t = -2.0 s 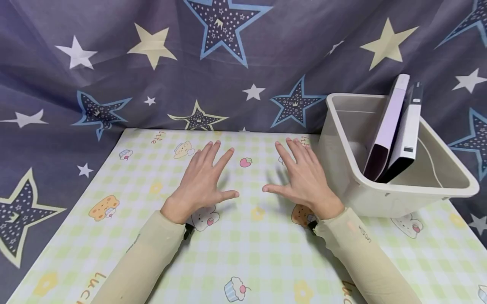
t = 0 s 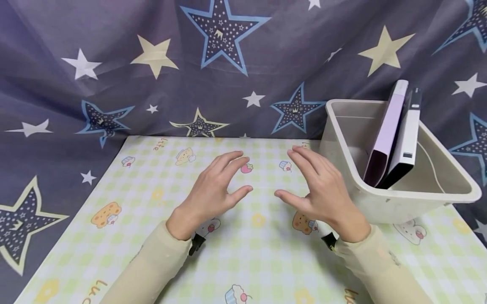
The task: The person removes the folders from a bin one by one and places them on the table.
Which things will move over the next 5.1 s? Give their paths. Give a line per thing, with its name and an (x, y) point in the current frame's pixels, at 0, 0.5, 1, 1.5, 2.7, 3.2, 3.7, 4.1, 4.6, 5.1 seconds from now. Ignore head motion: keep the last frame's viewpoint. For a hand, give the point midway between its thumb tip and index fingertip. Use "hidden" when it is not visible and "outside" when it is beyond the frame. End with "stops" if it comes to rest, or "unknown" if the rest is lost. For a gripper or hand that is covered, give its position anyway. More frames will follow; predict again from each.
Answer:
left hand: (244, 174) (258, 174) (271, 175) (283, 176) (310, 178) (321, 180) (329, 180) (340, 176) (353, 172) (360, 168)
right hand: (276, 172) (296, 172) (304, 174) (313, 174) (355, 170) (390, 162) (420, 155) (429, 153) (438, 155) (439, 155)

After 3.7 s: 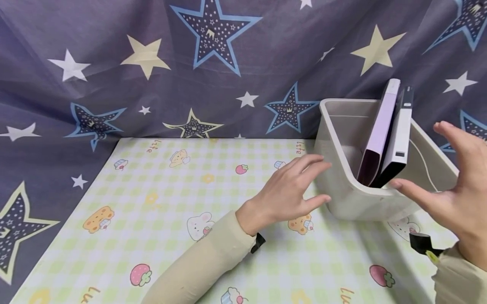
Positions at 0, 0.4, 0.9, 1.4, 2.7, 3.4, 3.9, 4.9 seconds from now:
left hand: (323, 180) (334, 176) (347, 172) (353, 168) (361, 160) (370, 157) (372, 157) (367, 144)
right hand: (412, 154) (421, 152) (429, 154) (431, 154) (433, 165) (430, 172) (430, 173) (427, 170)

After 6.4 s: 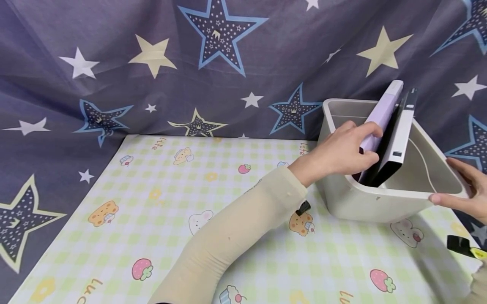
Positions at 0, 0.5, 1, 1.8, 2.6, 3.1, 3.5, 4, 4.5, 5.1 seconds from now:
light purple folder: (376, 133) (376, 133) (375, 133) (374, 133) (372, 131) (372, 131) (371, 128) (369, 127) (365, 127) (363, 127)
left hand: (369, 145) (367, 145) (365, 143) (368, 138) (367, 137) (367, 134) (368, 130) (362, 125) (352, 125) (349, 127)

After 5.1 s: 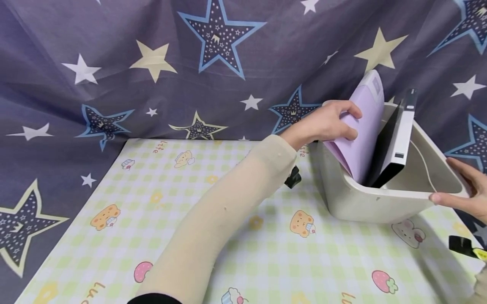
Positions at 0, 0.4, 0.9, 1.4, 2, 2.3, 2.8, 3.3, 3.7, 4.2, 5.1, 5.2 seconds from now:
light purple folder: (361, 127) (362, 126) (359, 123) (355, 121) (353, 121) (352, 122) (350, 122) (350, 120) (349, 120) (347, 119) stops
left hand: (348, 127) (349, 125) (344, 120) (337, 116) (330, 115) (331, 115) (329, 116) (327, 115) (325, 115) (321, 114) (314, 113) (314, 113)

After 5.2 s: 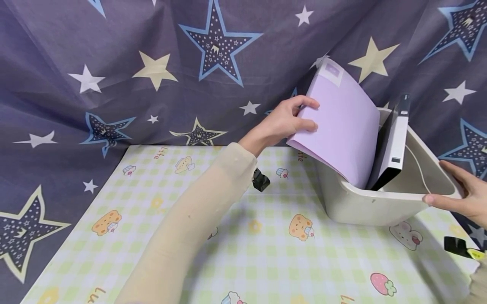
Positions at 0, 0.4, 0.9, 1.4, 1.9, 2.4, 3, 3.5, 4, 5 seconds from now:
light purple folder: (339, 122) (337, 122) (332, 120) (328, 121) (325, 122) (322, 124) (318, 125) (312, 126) (308, 126) (298, 129)
left hand: (309, 118) (307, 119) (301, 117) (296, 119) (291, 121) (285, 125) (278, 128) (273, 130) (268, 133) (254, 141)

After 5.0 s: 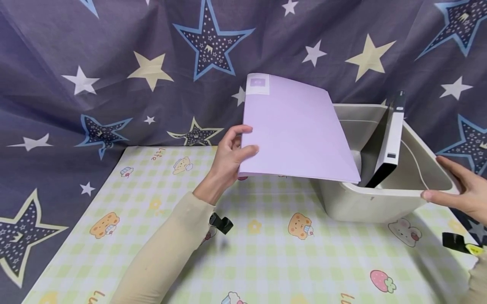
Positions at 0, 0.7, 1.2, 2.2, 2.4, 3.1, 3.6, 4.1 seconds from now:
light purple folder: (293, 128) (288, 131) (284, 133) (274, 139) (271, 141) (270, 149) (269, 154) (269, 159)
left hand: (249, 140) (242, 144) (238, 148) (226, 153) (224, 155) (224, 162) (225, 166) (229, 170)

